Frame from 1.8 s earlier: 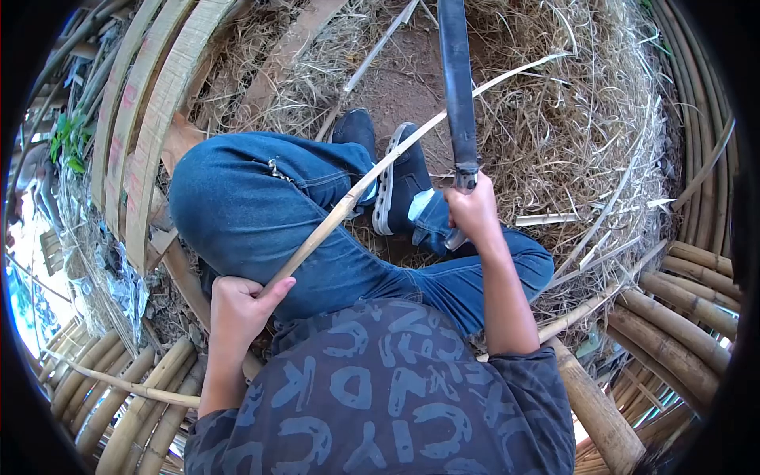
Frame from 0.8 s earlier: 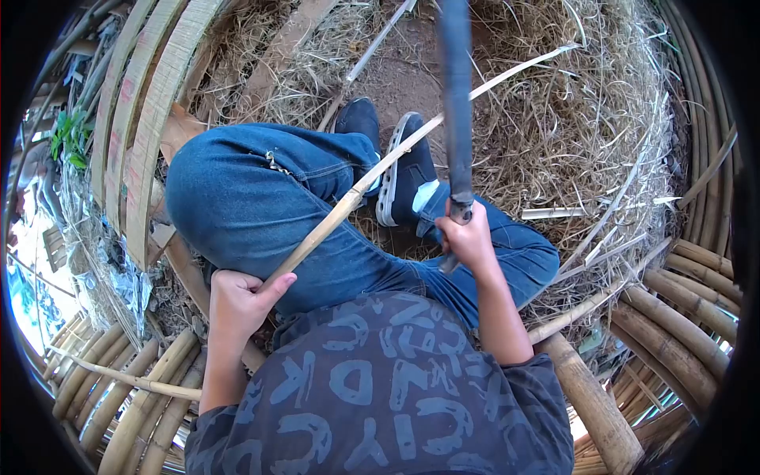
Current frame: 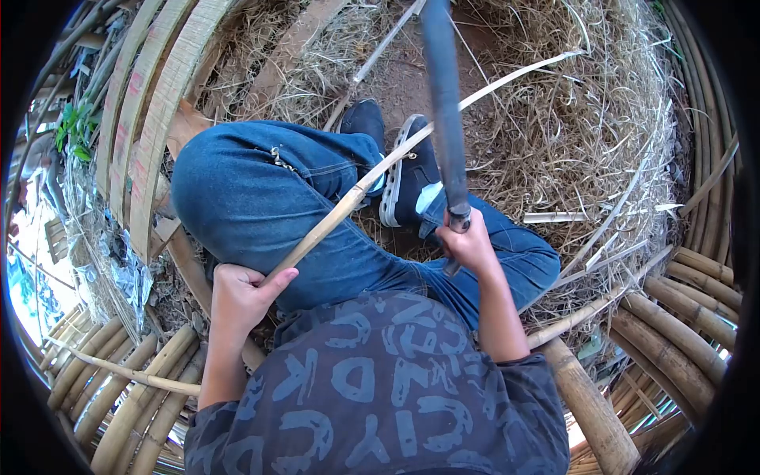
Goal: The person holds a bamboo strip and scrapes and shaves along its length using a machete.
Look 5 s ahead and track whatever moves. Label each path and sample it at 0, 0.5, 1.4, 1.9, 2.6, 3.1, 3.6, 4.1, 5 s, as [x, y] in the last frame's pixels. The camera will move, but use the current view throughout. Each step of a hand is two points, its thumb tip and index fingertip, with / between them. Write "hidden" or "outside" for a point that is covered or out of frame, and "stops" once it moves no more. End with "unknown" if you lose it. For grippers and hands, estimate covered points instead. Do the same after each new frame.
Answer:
machete: [448, 131] [383, 152] [383, 168] [391, 173] [380, 159] [432, 152] [386, 160] [421, 155] [390, 163]
long thin bamboo strip: [384, 165] [373, 173] [362, 183] [367, 178] [361, 185] stops
right hand: [436, 238]/[443, 233] [429, 261]/[436, 252] [427, 273]/[436, 265] [432, 297]/[433, 279] [419, 279]/[426, 272] [425, 268]/[434, 253] [424, 273]/[432, 264] stops

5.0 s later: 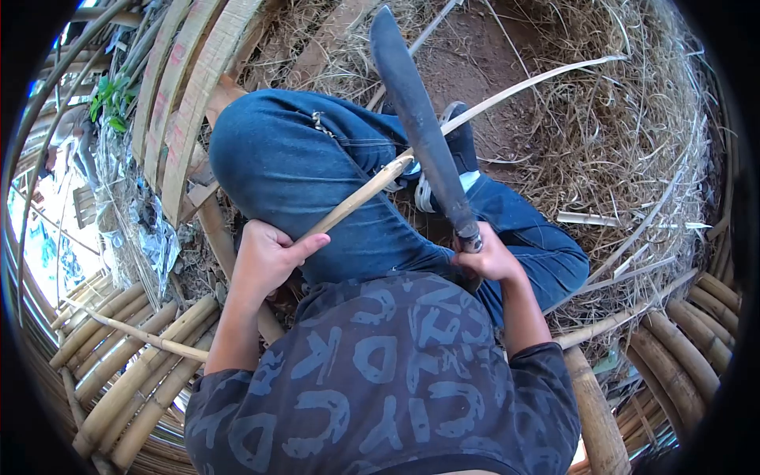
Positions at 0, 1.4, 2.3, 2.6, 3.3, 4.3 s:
machete: [429, 142] [398, 154] [487, 102] [518, 123] [521, 141] [411, 97]
long thin bamboo strip: [404, 160] [393, 167] [421, 162] [426, 163] [422, 155] [420, 160]
left hand: [324, 238]/[294, 262] [325, 237]/[297, 260] [336, 245]/[292, 268] [337, 243]/[290, 267] [330, 237]/[294, 263] [339, 237]/[296, 266]
right hand: [453, 258]/[461, 250] [446, 258]/[454, 248] [415, 178]/[437, 183] [438, 182]/[455, 181] [458, 205]/[473, 192] [432, 225]/[450, 207]

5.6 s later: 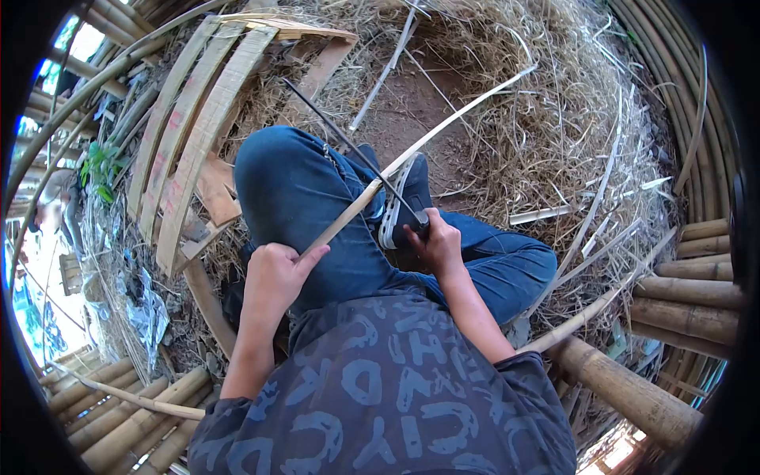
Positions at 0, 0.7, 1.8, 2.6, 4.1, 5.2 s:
machete: [366, 164] [358, 150] [362, 174] [374, 173] [367, 168] [376, 163]
long thin bamboo strip: [380, 180] [388, 199] [379, 192] [385, 183] stops
left hand: [323, 248]/[292, 275] [336, 275]/[318, 289] [332, 253]/[322, 260] [336, 248]/[325, 255] stops
right hand: [404, 227]/[422, 214] [407, 228]/[423, 228] [422, 214]/[443, 224] [426, 213]/[448, 220] [410, 195]/[440, 203] [422, 196]/[452, 199]

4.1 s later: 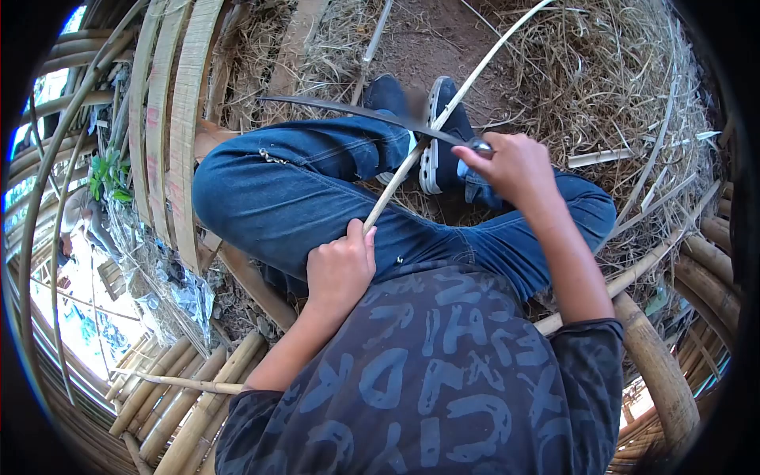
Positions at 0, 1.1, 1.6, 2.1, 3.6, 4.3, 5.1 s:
machete: [394, 120] [406, 109] [401, 105] [481, 74] [354, 72] [251, 178] [335, 119]
long thin bamboo strip: [422, 146] [426, 141] [428, 140] [438, 107] [398, 122] [310, 131] [372, 136]
left hand: [370, 231]/[357, 240] [373, 229]/[358, 242] [371, 231]/[358, 243] [375, 227]/[361, 239] [318, 247]/[304, 262] [186, 313]/[186, 319] [288, 263]/[272, 277]
right hand: [458, 153]/[495, 158] [472, 150]/[508, 150] [464, 141]/[500, 137] [510, 139]/[524, 154] [394, 163]/[422, 168] [339, 246]/[368, 229] [400, 186]/[425, 182]

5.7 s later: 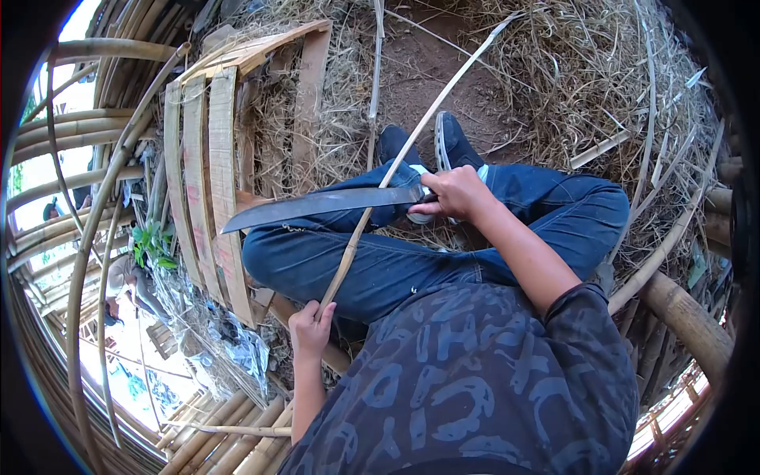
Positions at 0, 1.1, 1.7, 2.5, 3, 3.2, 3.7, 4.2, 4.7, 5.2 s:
machete: [344, 199] [371, 123] [375, 130] [478, 94] [461, 97] [459, 100] [441, 123] [441, 133] [414, 145] [418, 143]
long thin bamboo strip: [381, 188] [387, 187] [390, 198] [411, 214] [396, 202] [394, 206] [390, 207] [388, 212] [387, 214] [384, 209]
right hand: [412, 211]/[436, 189] [423, 180]/[446, 179] [453, 172]/[456, 158] [513, 146]/[523, 136] [492, 142]/[500, 132] [494, 142]/[502, 132] [484, 166]/[489, 156] [482, 188]/[486, 175] [471, 200]/[472, 186] [468, 200]/[474, 186]

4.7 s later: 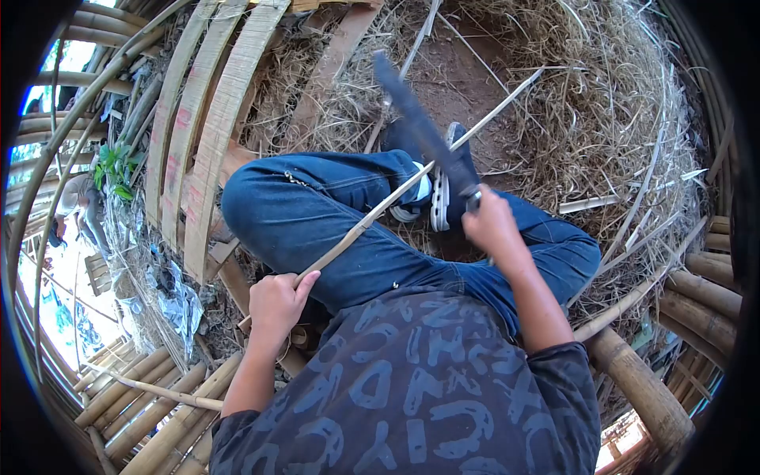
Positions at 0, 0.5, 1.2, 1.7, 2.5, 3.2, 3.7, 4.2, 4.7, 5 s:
machete: [433, 142] [437, 142] [488, 148] [481, 197] [612, 196] [591, 174] [597, 178] [581, 174] [585, 166] [490, 155]
long thin bamboo strip: [389, 199] [388, 193] [415, 204] [401, 242] [525, 227] [501, 200] [503, 203] [505, 195] [496, 199] [492, 210]
left hand: [317, 274]/[294, 293] [321, 275]/[297, 294] [333, 295]/[307, 315] [290, 370]/[266, 386] [370, 324]/[294, 331] [408, 249]/[357, 265] [413, 250]/[361, 266] [412, 254]/[365, 268] [412, 254]/[366, 269] [410, 256]/[359, 269]
right hand: [472, 211]/[476, 198] [468, 210]/[475, 199] [496, 219]/[506, 210] [497, 275]/[505, 260] [591, 280]/[595, 271] [574, 231]/[580, 229] [577, 236]/[581, 233] [570, 240]/[574, 234] [573, 228]/[577, 227] [531, 248]/[534, 235]

